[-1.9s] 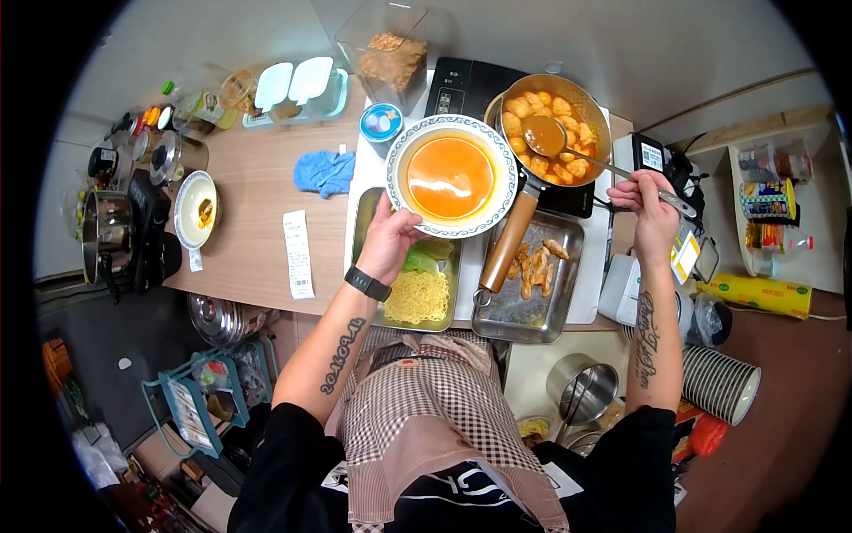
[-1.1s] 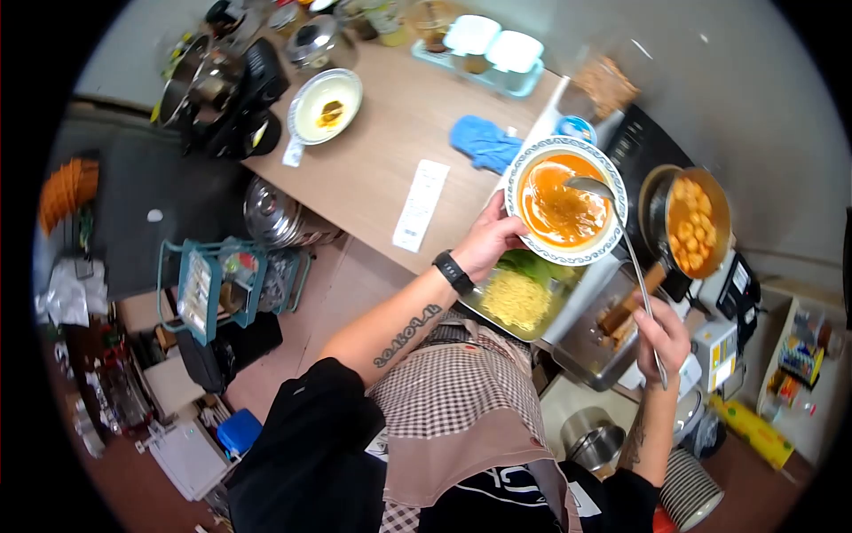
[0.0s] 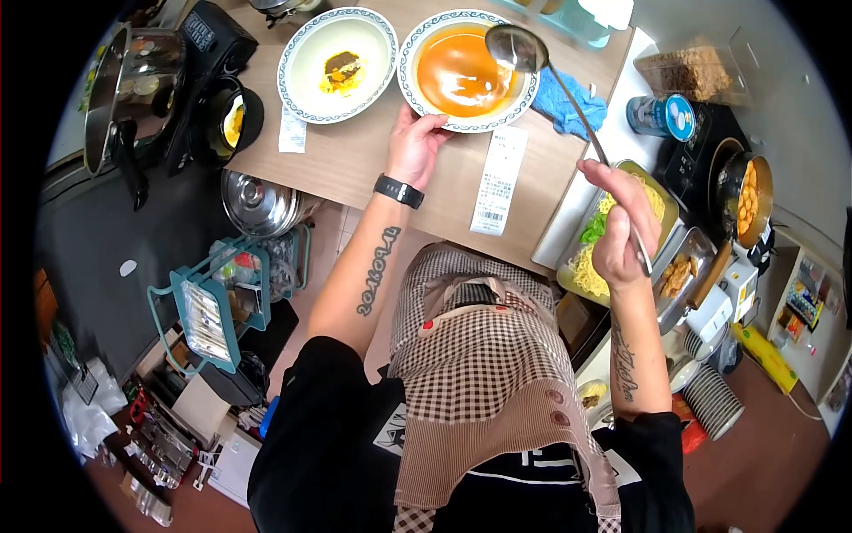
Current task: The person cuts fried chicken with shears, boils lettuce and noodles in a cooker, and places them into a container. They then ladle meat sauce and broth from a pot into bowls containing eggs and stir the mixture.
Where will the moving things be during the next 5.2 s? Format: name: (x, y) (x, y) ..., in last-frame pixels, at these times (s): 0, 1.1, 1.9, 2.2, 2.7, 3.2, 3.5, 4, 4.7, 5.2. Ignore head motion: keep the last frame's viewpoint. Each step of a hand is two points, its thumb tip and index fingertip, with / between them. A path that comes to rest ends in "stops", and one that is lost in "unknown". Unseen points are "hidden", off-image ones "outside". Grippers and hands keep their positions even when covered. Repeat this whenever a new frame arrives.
blue-rimmed white bowl: (338, 65) (345, 119) (664, 226) (704, 227) (724, 219) stops
long metal ladle: (587, 127) (614, 153) (759, 260) (755, 245) (767, 261) (778, 274) (770, 273) (776, 276) (767, 264) (776, 276)
left hand: (442, 112)/(432, 89) (346, 179)/(322, 151) (632, 268)/(605, 198) (671, 257)/(659, 199) (698, 240)/(694, 202) (696, 232)/(693, 198) stops
right hand: (614, 198)/(599, 166) (674, 223)/(654, 193) (771, 306)/(769, 291) (768, 279)/(764, 268) (776, 282)/(773, 275) (789, 300)/(786, 293) (780, 298)/(776, 290) (766, 311)/(768, 306) (777, 281)/(771, 275) (788, 302)/(782, 296)

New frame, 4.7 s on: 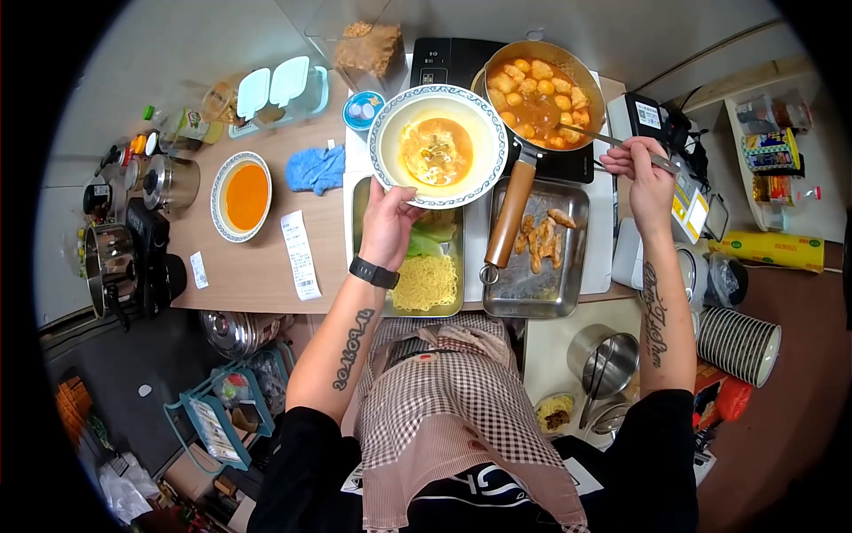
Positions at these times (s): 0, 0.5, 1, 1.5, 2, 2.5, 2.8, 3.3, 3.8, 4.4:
long metal ladle: (600, 137) (594, 135) (550, 159) (596, 141) (603, 139) (572, 128) (554, 146) (598, 140) (600, 127) (560, 137)
right hand: (636, 142)/(623, 144) (653, 147)/(636, 149) (592, 206)/(580, 199) (634, 147)/(619, 150) (652, 149)/(637, 150) (631, 147)/(611, 144) (600, 193)/(588, 184) (636, 148)/(623, 148) (660, 141)/(642, 141) (608, 189)/(596, 181)

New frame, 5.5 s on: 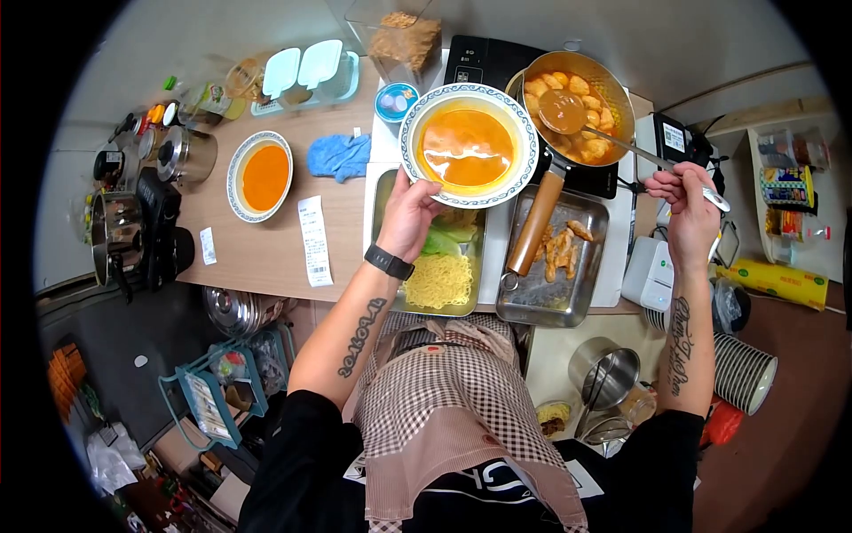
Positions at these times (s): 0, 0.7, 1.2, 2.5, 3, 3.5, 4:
blue-rimmed white bowl: (469, 145) (466, 146) (371, 201) (223, 251) (232, 237) stops
long metal ladle: (632, 149) (595, 150) (613, 162) (623, 168) stops
left hand: (434, 182)/(430, 156) (431, 184)/(427, 156) (349, 252)/(337, 218) (221, 282)/(220, 266) (223, 271)/(227, 254) (251, 320)/(261, 310) (238, 308)/(243, 296)
right hand: (690, 170)/(672, 167) (630, 234)/(617, 227) (641, 189)/(630, 174) (343, 334)/(344, 332) (372, 348)/(372, 346) (586, 406)/(611, 400) (589, 420)/(600, 406)

